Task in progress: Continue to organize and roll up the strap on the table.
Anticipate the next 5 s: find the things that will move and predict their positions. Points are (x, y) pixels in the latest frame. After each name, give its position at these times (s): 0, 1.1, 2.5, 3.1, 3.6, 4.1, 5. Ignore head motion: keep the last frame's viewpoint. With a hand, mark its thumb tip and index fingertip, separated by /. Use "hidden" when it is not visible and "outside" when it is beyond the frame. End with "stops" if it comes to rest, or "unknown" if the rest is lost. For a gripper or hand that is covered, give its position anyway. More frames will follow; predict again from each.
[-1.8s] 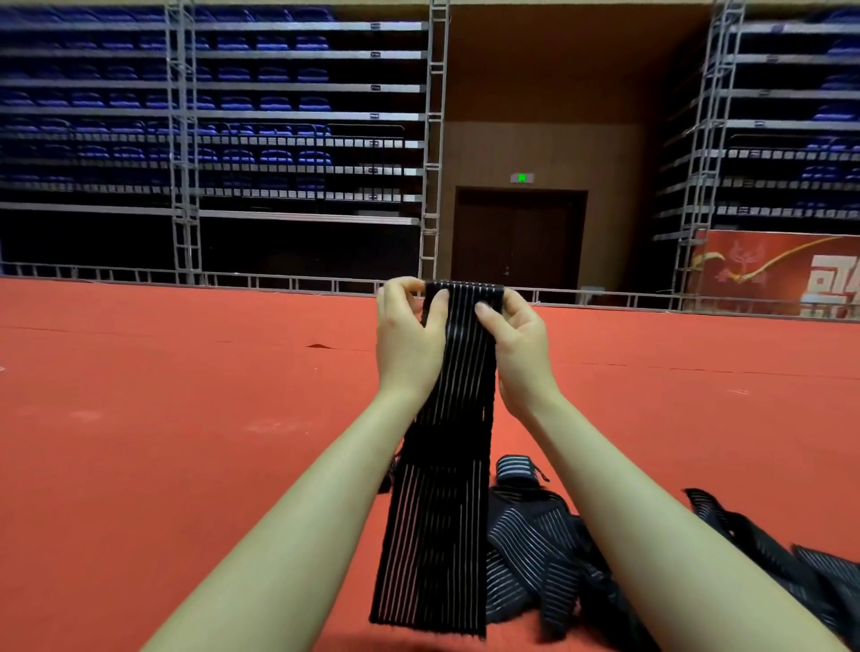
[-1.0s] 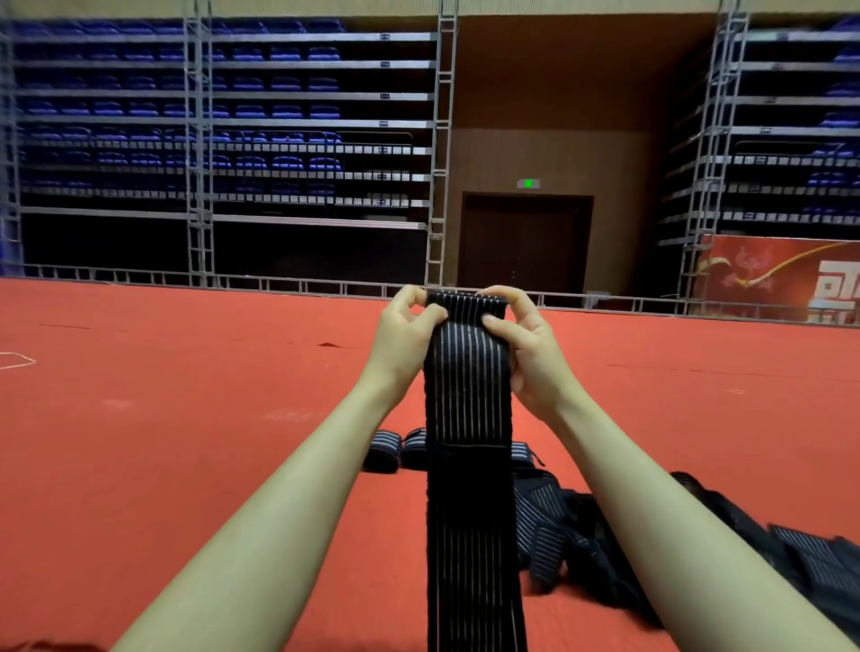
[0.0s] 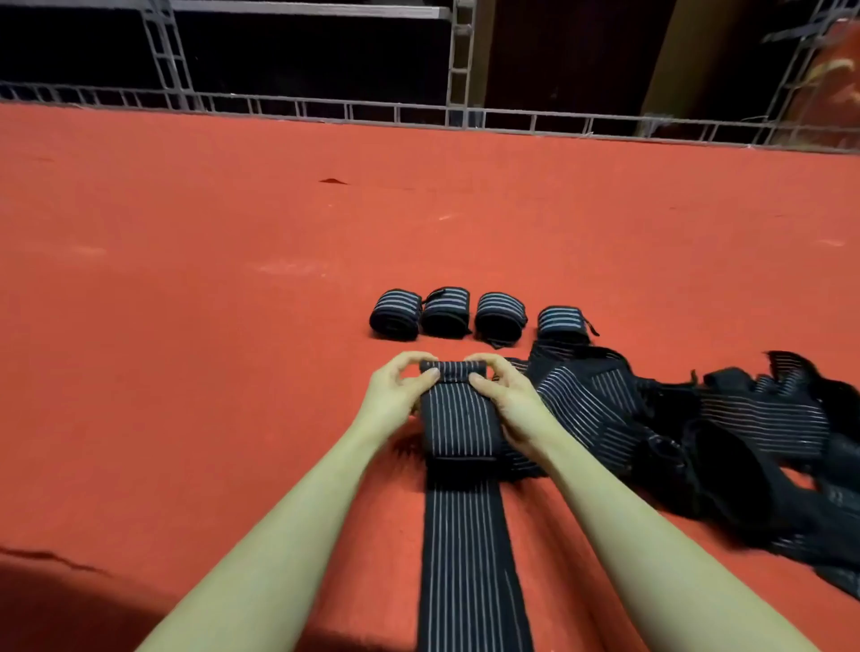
black striped elastic strap: (464, 464) (462, 474) (449, 465) (449, 451) (444, 436) (454, 431) (453, 425)
left hand: (436, 376)/(438, 366) (423, 389)/(439, 383) (426, 396)/(437, 373) (438, 383)/(432, 367) (424, 405)/(432, 388) (437, 380)/(435, 372) (436, 400)/(422, 365)
right hand: (468, 382)/(464, 368) (460, 381)/(456, 378) (456, 376)/(447, 372) (446, 400)/(453, 374) (449, 383)/(447, 374) (449, 397)/(456, 374) (459, 426)/(445, 412)

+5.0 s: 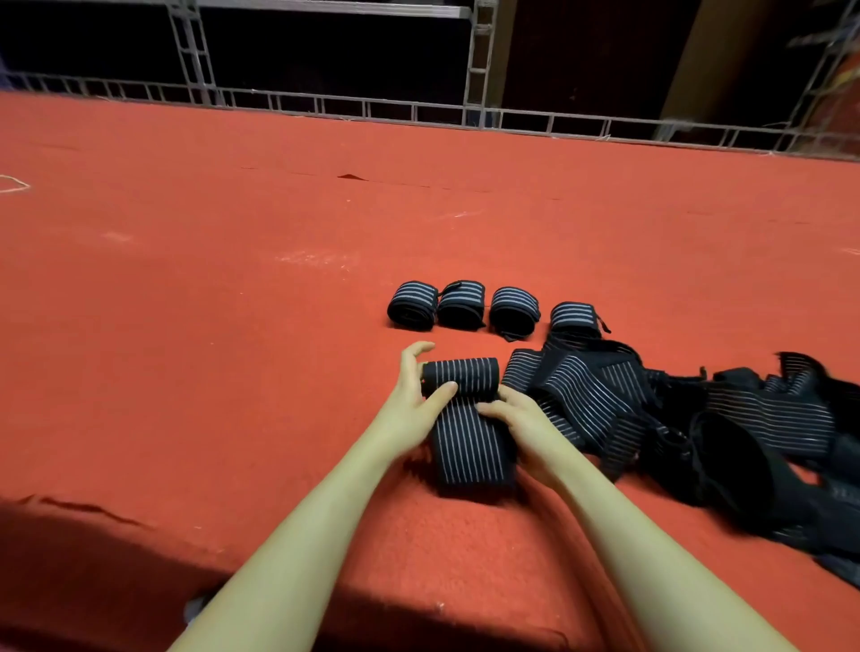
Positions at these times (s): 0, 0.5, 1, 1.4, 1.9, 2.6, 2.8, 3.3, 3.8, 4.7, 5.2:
black striped elastic strap: (466, 410) (473, 443) (470, 437) (436, 379) (408, 341) (404, 332) (391, 342) stops
black striped elastic strap: (585, 394) (585, 394) (585, 394) (585, 394) (585, 394) (585, 394) (585, 394) (558, 391) (532, 389) (502, 403) (505, 435)
left hand: (453, 383)/(441, 349) (463, 420)/(458, 415) (454, 455)/(452, 404) (431, 381)/(427, 373) (397, 324)/(394, 323) (397, 329)/(402, 323) (425, 338)/(434, 331) (533, 386)/(545, 365) (540, 375)/(529, 333) (463, 374)/(492, 357) (492, 382)/(484, 394)
right hand: (474, 408)/(461, 395) (481, 429)/(472, 415) (483, 442)/(479, 423) (453, 378)/(452, 371) (411, 334)/(417, 325) (433, 358)/(423, 353) (475, 356)/(461, 352) (555, 381)/(587, 360) (557, 340)/(545, 333) (523, 390)/(530, 343) (525, 424)/(536, 405)

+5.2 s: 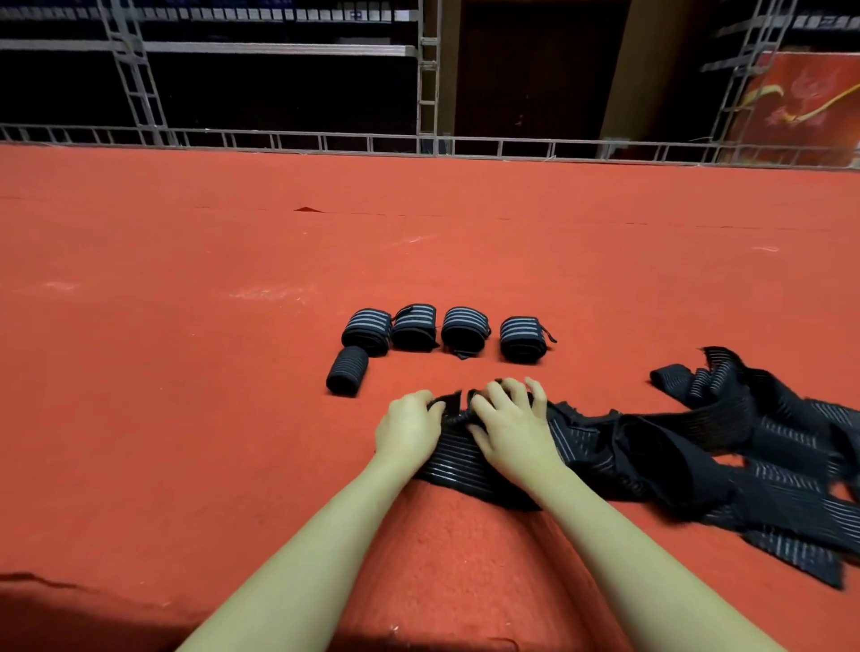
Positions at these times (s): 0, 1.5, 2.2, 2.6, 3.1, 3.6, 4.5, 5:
black striped elastic strap: (457, 450) (407, 445) (432, 463) (439, 427) (419, 457) (407, 480) (422, 455) (415, 417)
black striped elastic strap: hidden (484, 464) (484, 464) (484, 464) (463, 455) (437, 466) stops
left hand: (439, 400)/(433, 413) (404, 362)/(403, 363) (451, 378)/(440, 395) (459, 338)/(473, 295) (403, 368)/(401, 371) (390, 400)/(385, 385) (413, 383)/(397, 395) (445, 322)/(441, 261)
right hand: (475, 438)/(483, 419) (426, 347)/(416, 353) (508, 373)/(502, 378) (488, 327)/(476, 317) (486, 394)/(480, 392) (441, 430)/(411, 410) (484, 334)/(481, 339) (451, 286)/(446, 291)

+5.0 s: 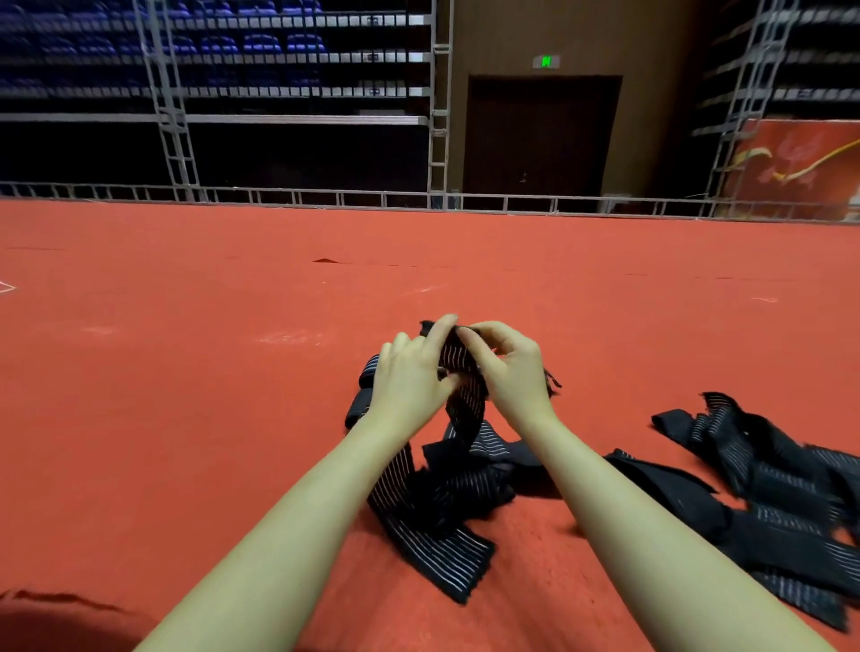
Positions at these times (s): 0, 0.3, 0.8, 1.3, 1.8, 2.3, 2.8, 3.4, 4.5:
black striped elastic strap: (430, 450) (400, 470) (407, 488) (428, 506) (420, 472) (428, 461) (442, 418) (447, 427) (448, 435)
left hand: (456, 365)/(453, 311) (416, 345)/(415, 338) (415, 371)/(408, 363) (450, 466)/(439, 422) (423, 410)/(411, 420) (437, 395)/(422, 405) (440, 356)/(406, 352) (438, 363)/(417, 355) (430, 351)/(422, 359)
right hand: (462, 333)/(458, 338) (434, 404)/(454, 365) (470, 395)/(455, 385) (458, 439)/(458, 443) (462, 452)/(470, 430) (450, 432)/(473, 371) (488, 348)/(481, 352) (430, 351)/(418, 343) (468, 315)/(459, 356)

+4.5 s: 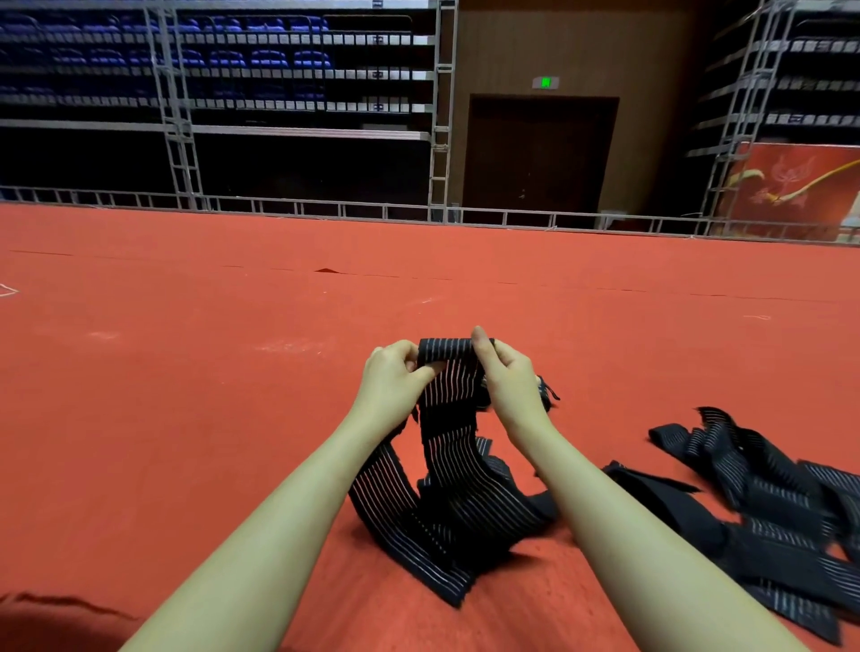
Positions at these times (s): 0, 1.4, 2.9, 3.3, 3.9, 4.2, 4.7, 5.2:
black striped elastic strap: (450, 444) (436, 455) (439, 426) (441, 422) (441, 421) (440, 420) (441, 386) (459, 358)
left hand: (434, 361)/(426, 369) (403, 362)/(400, 365) (444, 338)/(443, 330) (432, 320)/(419, 312) (425, 311)/(413, 307) (424, 303)/(406, 300) (435, 212)/(436, 213) (431, 180)/(427, 191)
right hand: (472, 327)/(462, 367) (456, 369)/(445, 357) (469, 333)/(477, 322) (473, 320)/(459, 317) (473, 316)/(448, 312) (457, 319)/(444, 303) (461, 236)/(480, 218) (474, 250)/(475, 266)

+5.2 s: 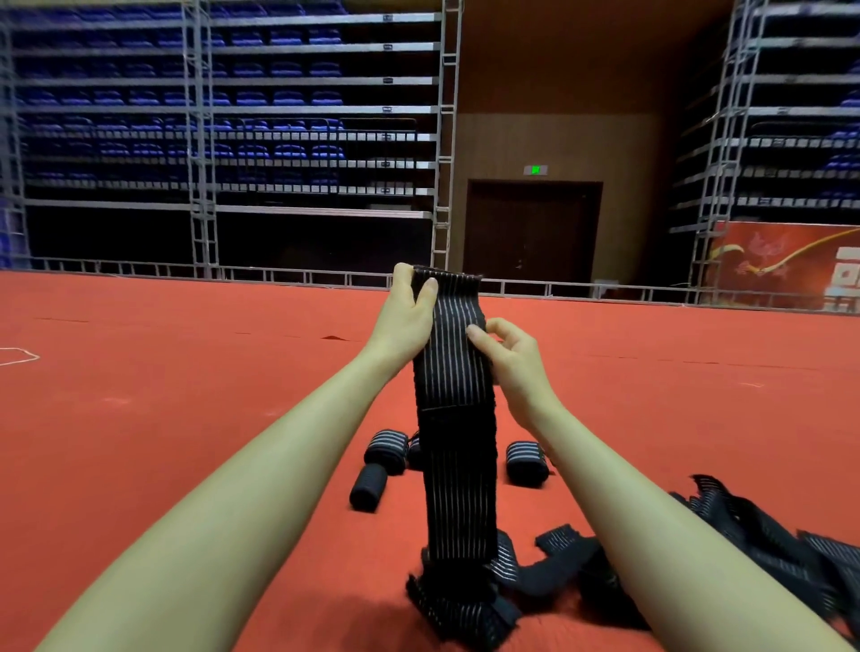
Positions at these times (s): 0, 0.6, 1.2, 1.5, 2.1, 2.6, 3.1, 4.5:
black striped elastic strap: (457, 423) (472, 480) (469, 550) (466, 574) (463, 594) (470, 602) (467, 591) (453, 574)
left hand: (432, 275)/(429, 283) (429, 357)/(440, 346) (439, 437)/(444, 430) (424, 484)/(444, 473) (426, 518)/(431, 499) (434, 510)/(442, 504) (429, 512)/(439, 495) (432, 532)/(444, 508)
right hand: (468, 331)/(469, 344) (482, 358)/(466, 346) (469, 444)/(463, 431) (467, 473)/(461, 470) (461, 515)/(454, 499) (461, 510)/(456, 503) (456, 505)/(455, 503) (448, 503)/(450, 506)

